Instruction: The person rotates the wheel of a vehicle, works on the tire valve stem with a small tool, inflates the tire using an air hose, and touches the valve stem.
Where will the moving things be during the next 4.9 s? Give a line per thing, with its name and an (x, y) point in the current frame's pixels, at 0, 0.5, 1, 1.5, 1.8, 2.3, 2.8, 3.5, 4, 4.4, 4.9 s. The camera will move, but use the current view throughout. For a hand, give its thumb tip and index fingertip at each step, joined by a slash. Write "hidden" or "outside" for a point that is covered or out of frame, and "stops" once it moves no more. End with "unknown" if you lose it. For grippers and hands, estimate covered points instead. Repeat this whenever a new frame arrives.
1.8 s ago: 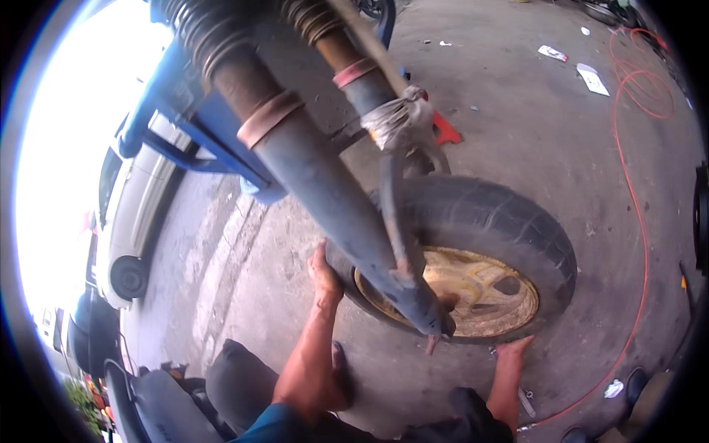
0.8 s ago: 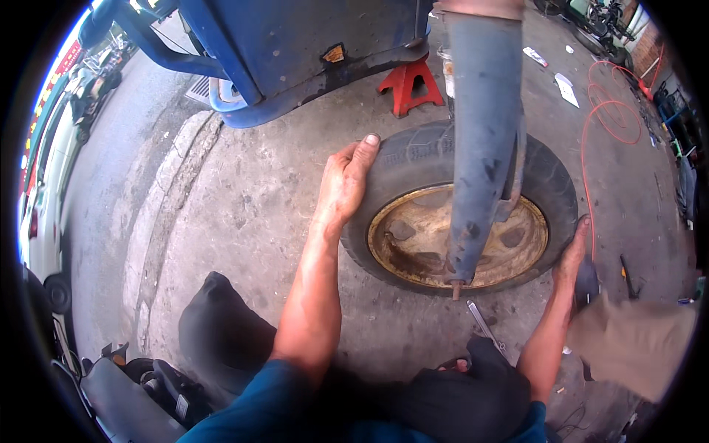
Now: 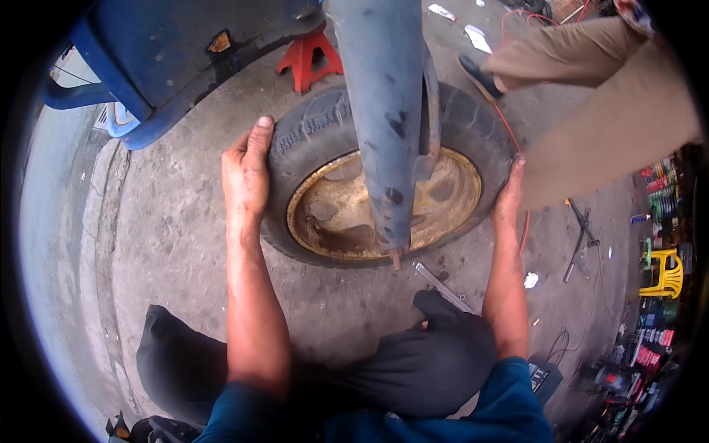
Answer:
wheel with black tire and gold rim: (388, 186) (373, 172) (379, 185) (384, 180) (384, 180) (381, 180) (379, 180) (381, 165) (350, 174) (373, 188) (378, 191)
small metal valve tool: (475, 300) (475, 300) (475, 300) (475, 300) (475, 300) (475, 300) (475, 300) (475, 300) (475, 300) (464, 300) (488, 324)
left hand: (265, 116)/(270, 130) (249, 110)/(255, 124) (264, 121)/(268, 133) (265, 114)/(268, 128) (264, 113)/(267, 130) (259, 112)/(263, 133) (256, 110)/(263, 136) (225, 133)/(220, 128) (197, 110)/(201, 109) (220, 93)/(224, 98) (300, 84)/(304, 97)
right hand: (523, 158)/(514, 150) (516, 155)/(494, 145) (519, 161)/(496, 154) (525, 156)/(507, 152) (526, 157)/(508, 151) (525, 157)/(502, 149) (525, 157)/(506, 150) (453, 275)/(465, 266) (451, 333)/(458, 332) (454, 309)/(459, 302) (478, 305)/(476, 299)

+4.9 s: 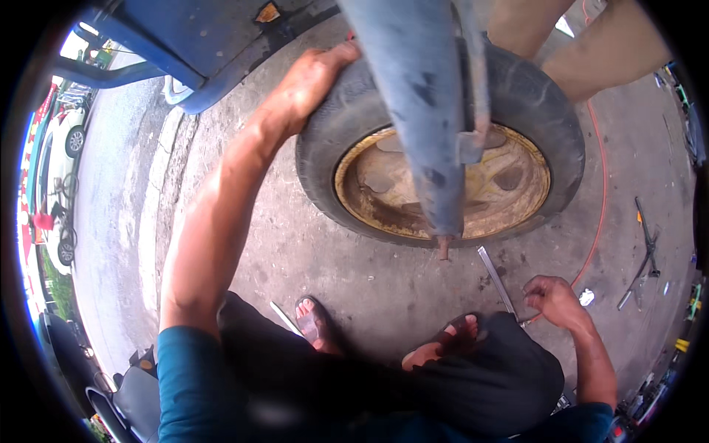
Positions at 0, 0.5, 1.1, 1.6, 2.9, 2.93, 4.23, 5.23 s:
small metal valve tool: (525, 322) hidden hidden (358, 252) (380, 205) (381, 205) (391, 202) (389, 206)
left hand: (357, 48)/(366, 62) (352, 50)/(364, 73) (360, 48)/(378, 60) (358, 53)/(366, 70) (347, 246)/(347, 242) (347, 246)/(347, 242) (354, 219)/(362, 202) (345, 233)/(351, 225)
right hand: (525, 300)/(525, 294) (464, 288)/(466, 276) (457, 238)/(474, 232) (365, 245)/(369, 244) (381, 209)/(381, 203) (382, 209)/(382, 204) (377, 201)/(391, 192) (393, 194)/(386, 192)

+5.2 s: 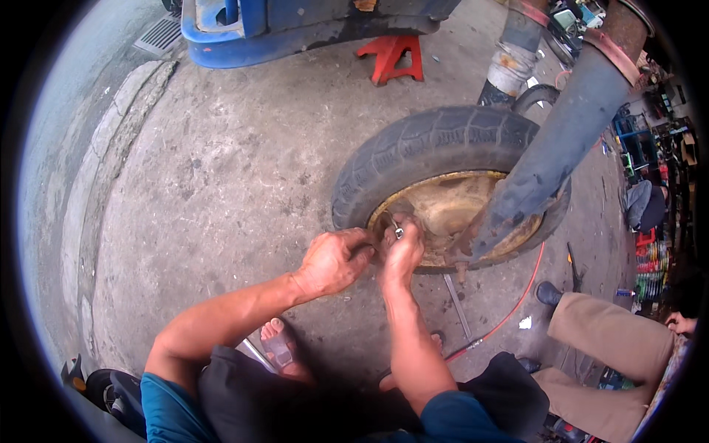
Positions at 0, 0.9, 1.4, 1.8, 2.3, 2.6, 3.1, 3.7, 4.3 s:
left hand: (370, 252)/(374, 244) (392, 247)/(405, 234) (390, 245)/(401, 236) (378, 249)/(394, 239) (377, 252)/(392, 232) (378, 245)/(400, 230) (364, 255)/(384, 227) (385, 244)/(388, 235) (385, 245)/(393, 234)
right hand: (408, 219)/(399, 216) (443, 226)/(399, 210) (404, 226)/(388, 214) (360, 219)/(351, 215) (363, 215)/(359, 212) (368, 219)/(364, 213) (368, 226)/(365, 215) (383, 229)/(375, 221) (394, 229)/(379, 225)

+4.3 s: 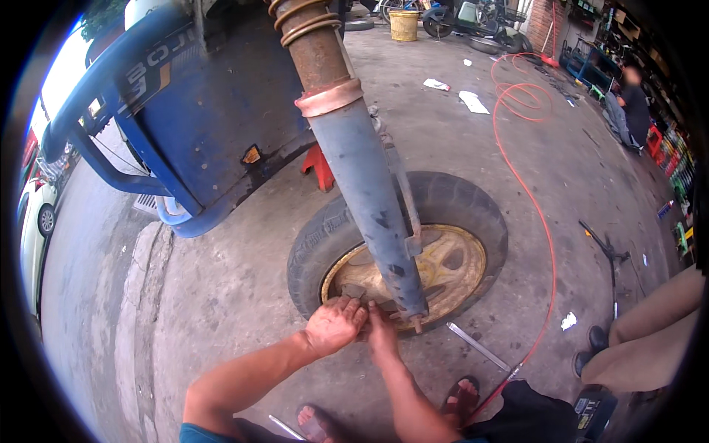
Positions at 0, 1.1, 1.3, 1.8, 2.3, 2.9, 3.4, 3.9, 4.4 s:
small metal valve tool: hidden (365, 327) (369, 314) (363, 309) stops
left hand: (355, 324)/(358, 313) (339, 358)/(351, 347) (312, 323)/(313, 304) (308, 304)/(292, 275) (307, 302)/(292, 274) (307, 301)/(292, 273) (323, 304)/(301, 258) (329, 307)/(308, 268) (311, 303)/(301, 279)
right hand: (371, 306)/(361, 308) (367, 327)/(359, 326) (367, 318)/(366, 317) (364, 312)/(364, 309) (364, 307)/(363, 305) (365, 308)/(369, 300) (367, 305)/(370, 308) (362, 310)/(366, 295) (370, 308)/(371, 311)

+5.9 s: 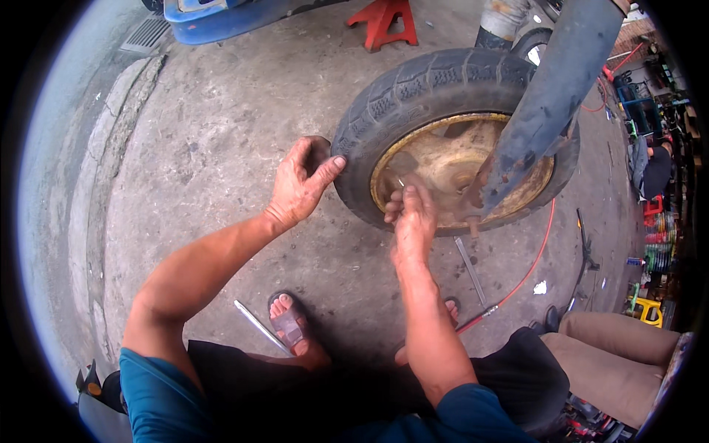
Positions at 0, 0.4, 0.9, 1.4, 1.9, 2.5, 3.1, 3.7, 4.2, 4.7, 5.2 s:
left hand: (345, 162)/(327, 147) (341, 180)/(328, 162) (384, 214)/(404, 184) (386, 222)/(404, 208) (383, 218)/(396, 209) (393, 214)/(402, 208) (403, 216)/(411, 208) (403, 215)/(413, 204) stops
right hand: (412, 185)/(406, 180) (407, 190)/(408, 188) (404, 193)/(402, 186) (402, 182)/(397, 177) (402, 186)/(386, 182) (406, 184)/(393, 183) (400, 195)/(399, 188) (375, 214)/(378, 196) (368, 210)/(370, 196) (379, 205)/(379, 190) (370, 205)/(369, 192)

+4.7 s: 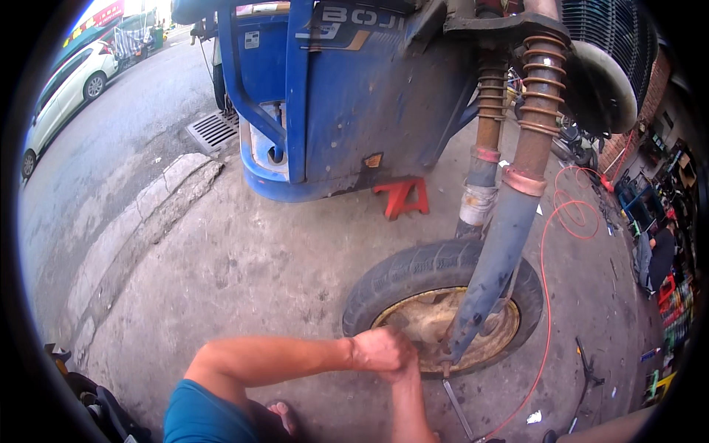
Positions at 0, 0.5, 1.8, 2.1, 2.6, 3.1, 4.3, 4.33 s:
left hand: (389, 357)/(397, 350) (387, 354)/(394, 349) (379, 353)/(386, 347) (377, 355)/(383, 349) (374, 354)/(378, 352) (376, 355)/(383, 351) stops
right hand: (374, 349)/(376, 338) (367, 348)/(367, 338) (382, 335)/(371, 330) (377, 337)/(370, 334) (390, 330)/(376, 326) stops

